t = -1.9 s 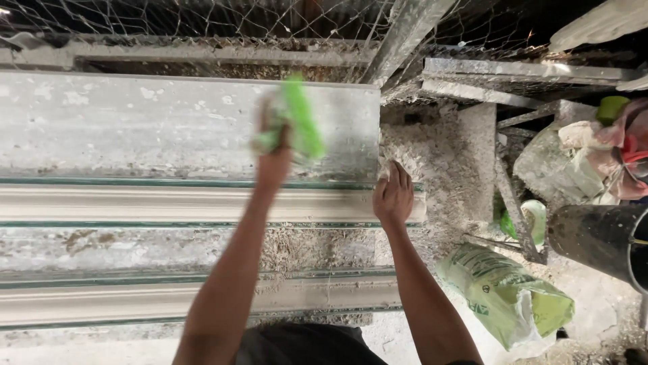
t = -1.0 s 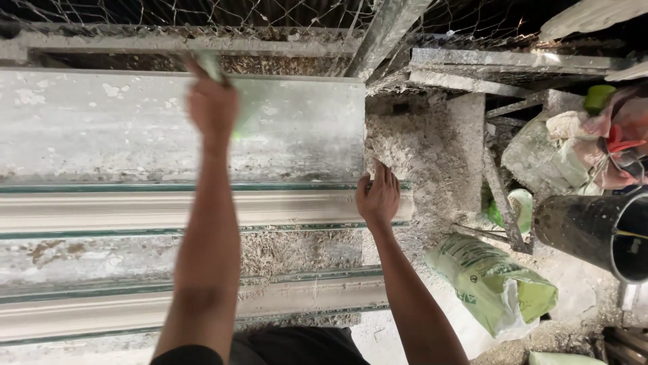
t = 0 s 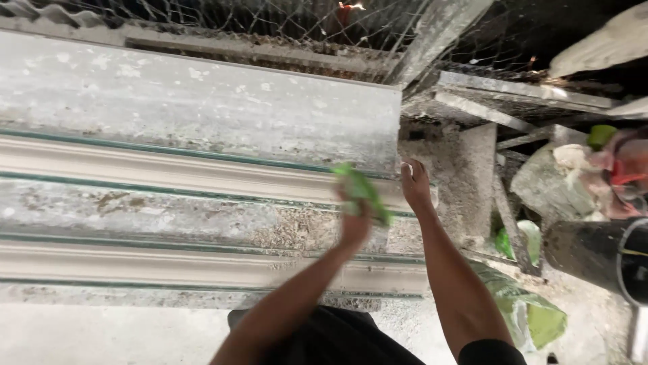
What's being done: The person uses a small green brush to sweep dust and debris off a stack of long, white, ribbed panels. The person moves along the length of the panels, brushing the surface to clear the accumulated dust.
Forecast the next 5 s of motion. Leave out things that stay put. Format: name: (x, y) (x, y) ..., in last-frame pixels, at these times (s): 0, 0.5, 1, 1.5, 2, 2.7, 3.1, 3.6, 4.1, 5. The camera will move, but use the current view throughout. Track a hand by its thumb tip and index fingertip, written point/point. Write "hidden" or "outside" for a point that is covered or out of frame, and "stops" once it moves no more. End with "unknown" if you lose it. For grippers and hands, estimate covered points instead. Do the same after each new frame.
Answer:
small green hand brush: (359, 195) (339, 203) (295, 213) (168, 212) (264, 217) (249, 231) (274, 236) (250, 240) (345, 281) (360, 294)
left hand: (366, 193)/(355, 187) (327, 194)/(317, 165) (294, 225)/(284, 201) (184, 214)/(153, 212) (250, 218)/(236, 192) (227, 246)/(210, 218) (263, 223)/(267, 228) (246, 243)/(255, 224) (344, 284)/(342, 275) (350, 293)/(347, 283)
right hand: (407, 166)/(404, 159) (435, 224)/(436, 221) (407, 222)/(405, 218) (399, 236)/(394, 226) (394, 237)/(389, 228) (399, 243)/(406, 229) (378, 264)/(391, 250) (364, 302)/(354, 303) (359, 303)/(343, 291) (365, 304)/(351, 291)

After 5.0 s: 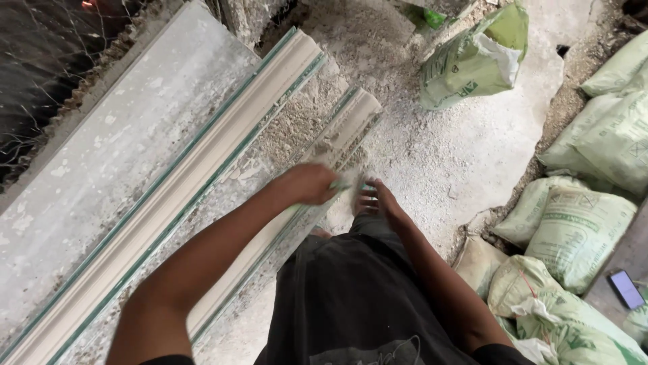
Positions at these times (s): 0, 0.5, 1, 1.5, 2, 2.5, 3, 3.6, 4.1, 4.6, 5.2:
small green hand brush: (346, 182) (389, 145) (379, 157) (199, 265) (291, 206) (283, 227) (223, 282) (244, 238) (315, 140) (374, 101) (301, 182)
left hand: (336, 193)/(330, 188) (379, 158)/(380, 155) (369, 161)/(371, 160) (206, 258)/(172, 250) (278, 205)/(252, 192) (300, 221)/(276, 225) (209, 293)/(208, 305) (234, 244)/(218, 245) (305, 148)/(275, 144) (353, 107)/(341, 98) (302, 187)/(282, 196)
right hand: (378, 178)/(367, 181) (388, 163)/(375, 169) (381, 153)/(368, 159) (372, 144)/(366, 147) (339, 121)/(335, 127) (334, 122)/(333, 124) (333, 104)/(336, 98) (355, 97)/(357, 108) (363, 76)/(363, 80) (364, 79)/(358, 85) (331, 118)/(337, 122)

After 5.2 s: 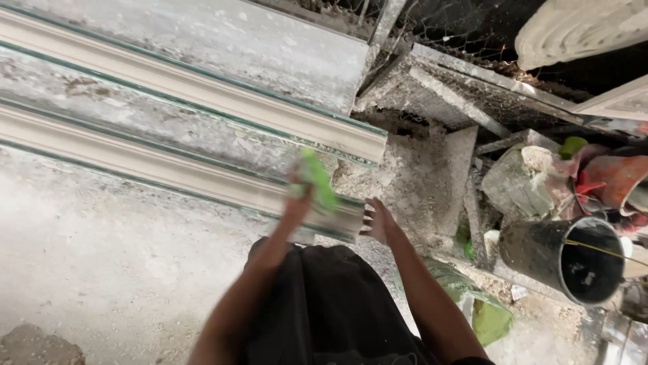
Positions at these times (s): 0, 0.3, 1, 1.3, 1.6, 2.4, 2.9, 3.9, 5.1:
small green hand brush: (314, 182) (256, 137) (276, 144) (348, 173) (359, 179) (385, 175) (393, 171) (366, 272) outside
left hand: (309, 184)/(296, 166) (249, 139)/(229, 120) (286, 152)/(263, 140) (338, 164)/(328, 144) (365, 190)/(354, 170) (381, 150)/(372, 137) (391, 136)/(388, 141) (348, 269)/(348, 249) outside
right hand: (376, 195)/(368, 198) (379, 185)/(374, 185) (403, 176)/(397, 177) (405, 172)/(401, 173) (402, 170)/(397, 172) (411, 164)/(412, 162) (406, 190)/(396, 191) (375, 230)/(355, 235) (14, 234)/(23, 242)

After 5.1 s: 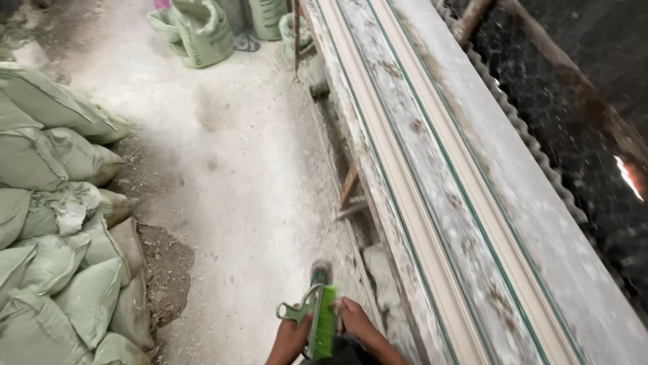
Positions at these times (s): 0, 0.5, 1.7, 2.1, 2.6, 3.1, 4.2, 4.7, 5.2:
small green hand brush: (317, 320) (286, 112) outside outside outside outside outside outside outside
left hand: (309, 312)/(310, 311) (281, 109)/(283, 112) outside outside outside outside outside unknown
right hand: (340, 302)/(332, 308) (336, 112)/(333, 123) outside outside outside outside outside/(393, 11) outside outside

